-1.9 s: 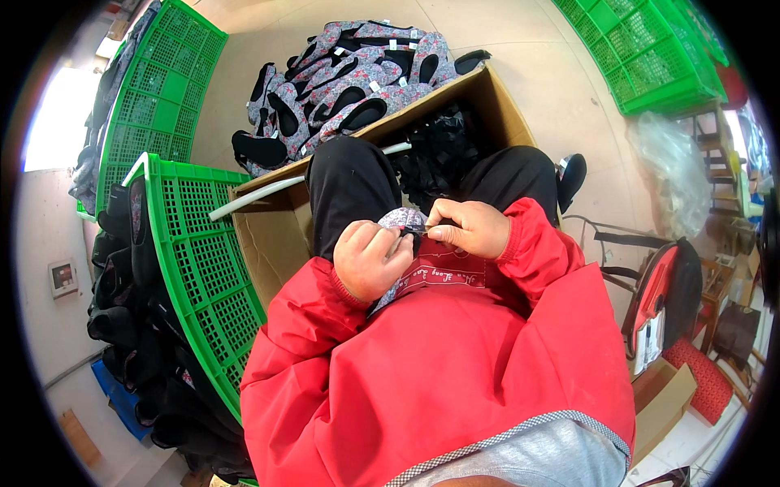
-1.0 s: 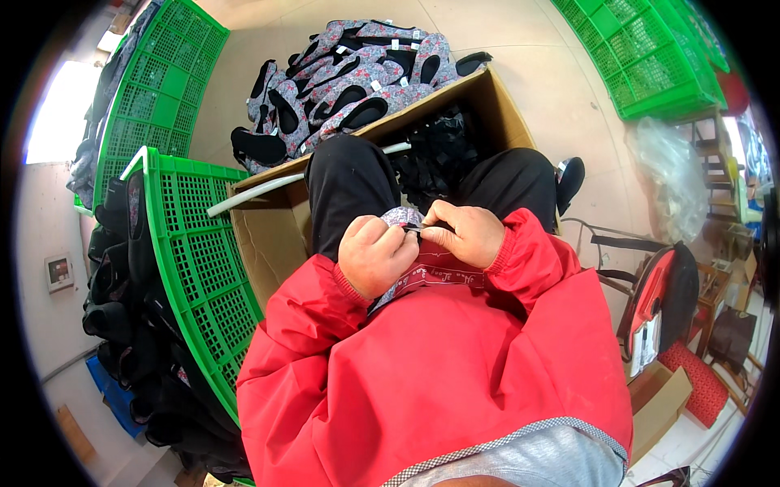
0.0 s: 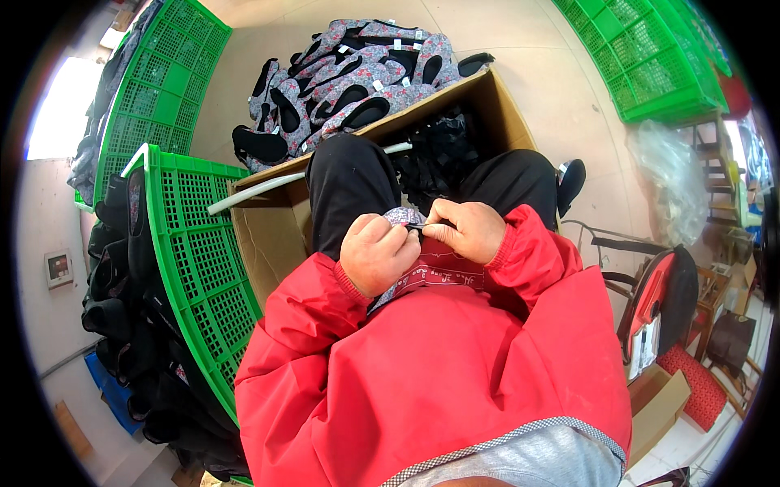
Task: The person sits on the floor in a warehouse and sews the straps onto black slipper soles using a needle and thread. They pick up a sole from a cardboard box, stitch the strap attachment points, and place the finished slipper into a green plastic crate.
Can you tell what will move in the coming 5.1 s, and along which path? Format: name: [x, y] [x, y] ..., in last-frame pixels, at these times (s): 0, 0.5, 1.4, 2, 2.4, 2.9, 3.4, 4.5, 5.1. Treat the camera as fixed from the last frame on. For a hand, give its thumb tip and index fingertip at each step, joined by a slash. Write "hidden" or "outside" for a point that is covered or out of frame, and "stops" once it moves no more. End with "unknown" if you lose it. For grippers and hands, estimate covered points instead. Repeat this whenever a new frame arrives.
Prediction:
black slipper with floral lining: [399, 250] [405, 245] [400, 245] [398, 247] [401, 245] [403, 246] [404, 247] [415, 223] [394, 274]
small metal thread snips: [424, 225] [441, 217] [423, 238] [437, 210] [423, 226] [422, 224] [421, 225] [458, 164] [423, 193]
left hand: [407, 247]/[414, 241] [411, 248]/[421, 235] [395, 231]/[396, 224] [397, 240]/[385, 228] [396, 235]/[392, 233] [399, 235]/[395, 235] [403, 235]/[397, 236] [397, 187]/[405, 142] [389, 240]/[395, 235]
right hand: [426, 229]/[437, 226] [447, 215]/[442, 223] [419, 245]/[421, 235] [447, 209]/[437, 211] [432, 229]/[437, 224] [430, 228]/[439, 224] [429, 227]/[437, 221] [432, 178]/[441, 139] [438, 228]/[393, 188]

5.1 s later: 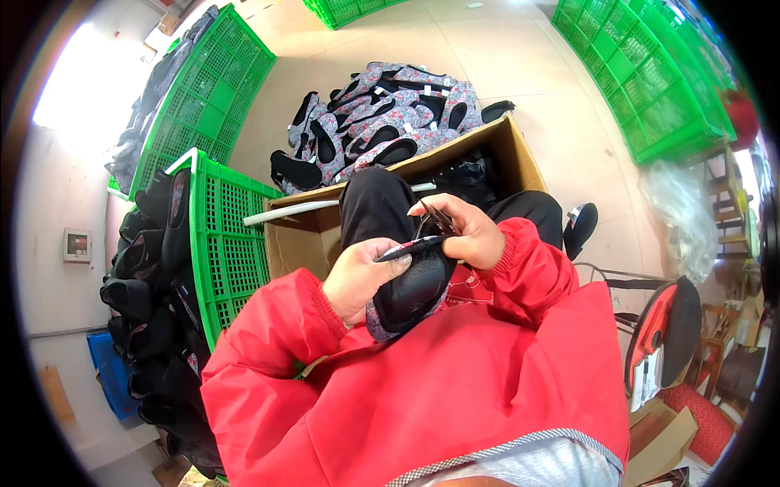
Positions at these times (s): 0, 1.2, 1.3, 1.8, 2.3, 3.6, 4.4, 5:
black slipper with floral lining: [408, 286] [393, 261] [394, 264] [388, 264] [388, 266] [383, 256] [375, 263] [375, 263]
small metal thread snips: [438, 219] [433, 240] [430, 248] [427, 252] [422, 252] [397, 219] [434, 279] [398, 295]
left hand: [406, 257]/[412, 255] [399, 241]/[384, 216] [398, 241]/[382, 216] [370, 240]/[361, 227] [377, 230]/[377, 224] [377, 205]/[372, 202] [335, 270]/[334, 264] [372, 309]/[364, 307]
right hand: [448, 250]/[413, 214] [419, 259]/[420, 243] [414, 267]/[417, 252] [411, 259]/[419, 258] [407, 261]/[419, 259] [395, 227]/[402, 218] [442, 291]/[428, 276] [399, 310]/[390, 293]

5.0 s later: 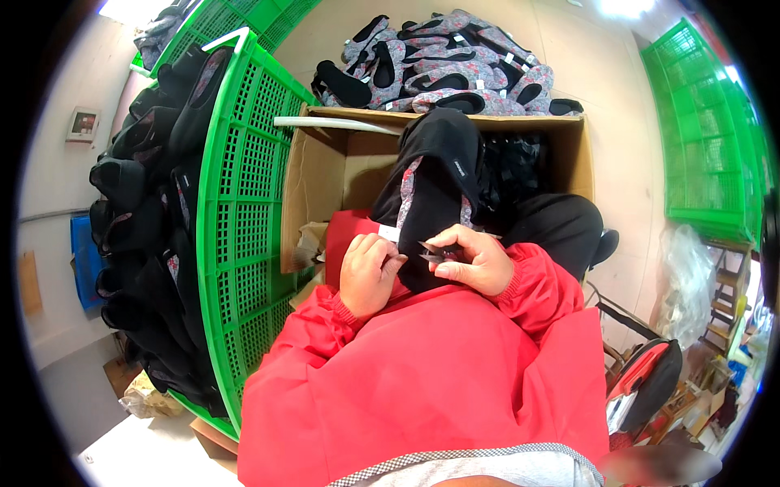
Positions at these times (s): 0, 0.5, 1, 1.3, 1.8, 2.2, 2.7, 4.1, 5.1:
black slipper with floral lining: [434, 213] [434, 213] [434, 213] [434, 213] [434, 213] [439, 216] [415, 178] [437, 173] [556, 212]
small metal thread snips: [440, 253] [422, 250] [401, 257] [400, 257] [511, 224] [476, 243] [474, 213] [478, 214] [581, 229]
left hand: [398, 257]/[391, 253] [379, 250]/[370, 249] [382, 253]/[373, 245] [381, 250]/[371, 243] [358, 218]/[356, 200] [396, 210]/[398, 189] [392, 190]/[402, 174] [409, 190]/[406, 174] [531, 185]/[538, 191]
right hand: [437, 270]/[430, 248] [421, 267]/[422, 245] [403, 268]/[410, 241] [405, 266]/[410, 245] [497, 230]/[505, 221] [456, 254]/[462, 242] [470, 220]/[466, 206] [445, 267]/[457, 224] [552, 227]/[571, 205]

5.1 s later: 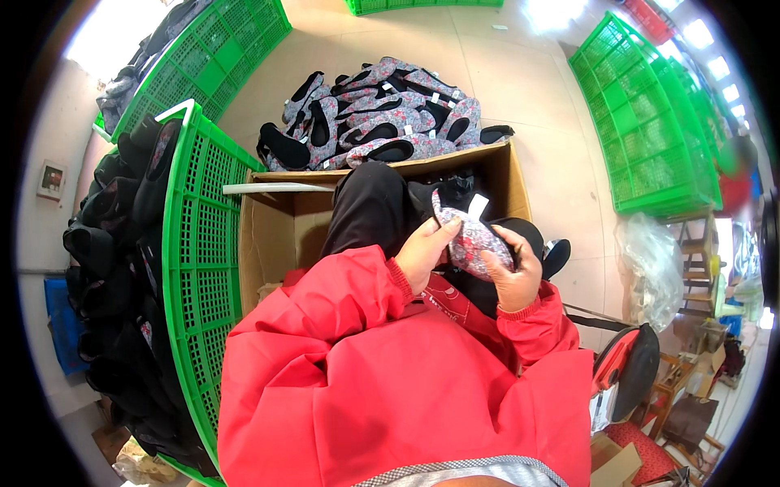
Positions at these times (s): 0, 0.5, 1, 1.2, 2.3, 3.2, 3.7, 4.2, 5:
black slipper with floral lining: [473, 241] [398, 255] [388, 252] [385, 241] [374, 237] [368, 243] [375, 247] [378, 237] [357, 229]
small metal thread snips: [509, 250] [420, 257] [415, 238] [410, 218] [403, 212] [394, 234] [447, 207] [409, 219] [377, 220]
left hand: [455, 219]/[464, 223] [387, 240]/[389, 244] [376, 245]/[368, 243] [373, 242]/[361, 235] [368, 262]/[357, 259] [356, 249]/[349, 226] [358, 253]/[352, 226] [361, 252]/[362, 224] [335, 192]/[332, 188]
right hand: [480, 254]/[496, 230] [403, 273]/[408, 248] [386, 245]/[391, 237] [381, 228]/[385, 230] [377, 209]/[380, 210] [366, 240]/[376, 219] [416, 207]/[416, 206] [393, 232]/[406, 221] [366, 235]/[380, 226]

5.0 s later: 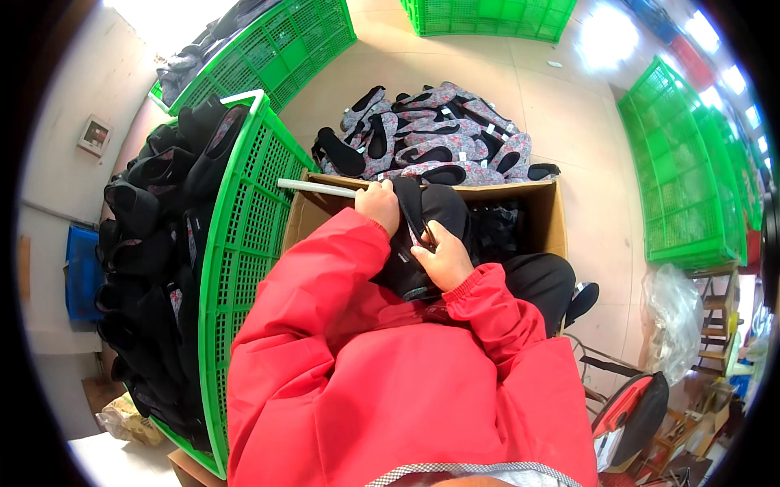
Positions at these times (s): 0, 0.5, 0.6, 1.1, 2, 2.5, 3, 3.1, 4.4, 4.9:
black slipper with floral lining: [408, 241] [406, 246] [401, 249] [395, 273] [389, 282] [69, 346] [139, 365] [122, 402] hidden hidden
small metal thread snips: [428, 236] [445, 247] [454, 252] [459, 269] [504, 247] [465, 228] [484, 250] [470, 255] [547, 302] [549, 303]
left hand: [390, 203]/[387, 200] [377, 226]/[384, 215] [360, 216]/[365, 204] [346, 214]/[362, 179] [331, 256]/[332, 243] [107, 363]/[106, 375] [149, 382]/[144, 385] [120, 364]/[113, 367] unknown
right hand: [416, 248]/[430, 242] [422, 255]/[435, 255] [430, 257]/[443, 258] [437, 286]/[445, 276] [481, 238]/[474, 235] [448, 226]/[441, 213] [460, 251]/[455, 242] [456, 257]/[451, 250] [546, 300]/[548, 293] [548, 300]/[550, 294]

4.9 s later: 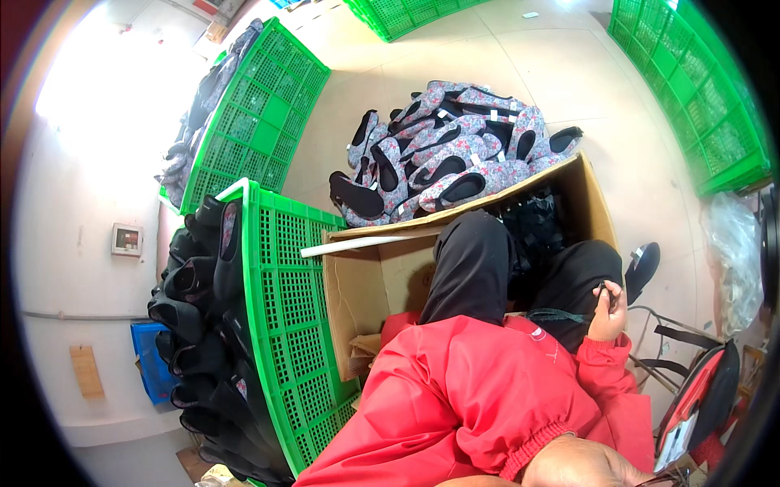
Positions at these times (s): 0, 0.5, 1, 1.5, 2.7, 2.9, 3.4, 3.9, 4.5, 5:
small metal thread snips: [606, 296] [608, 299] [602, 300] [601, 300] [604, 289] [603, 277] [527, 301] [535, 300] [566, 297] [564, 281]
inside-out floral slipper: [461, 189] [461, 189] [461, 189] [461, 189] [393, 165] [394, 211] [488, 356] [509, 346] [502, 340] [492, 345]
right hand: [604, 292]/[605, 284] [604, 293]/[606, 285] [599, 292]/[599, 287] [598, 296]/[601, 289] [597, 288]/[599, 281] [596, 281]/[594, 276] [510, 316]/[513, 286] [522, 302]/[523, 298] [547, 298]/[546, 293] [543, 284]/[545, 278]

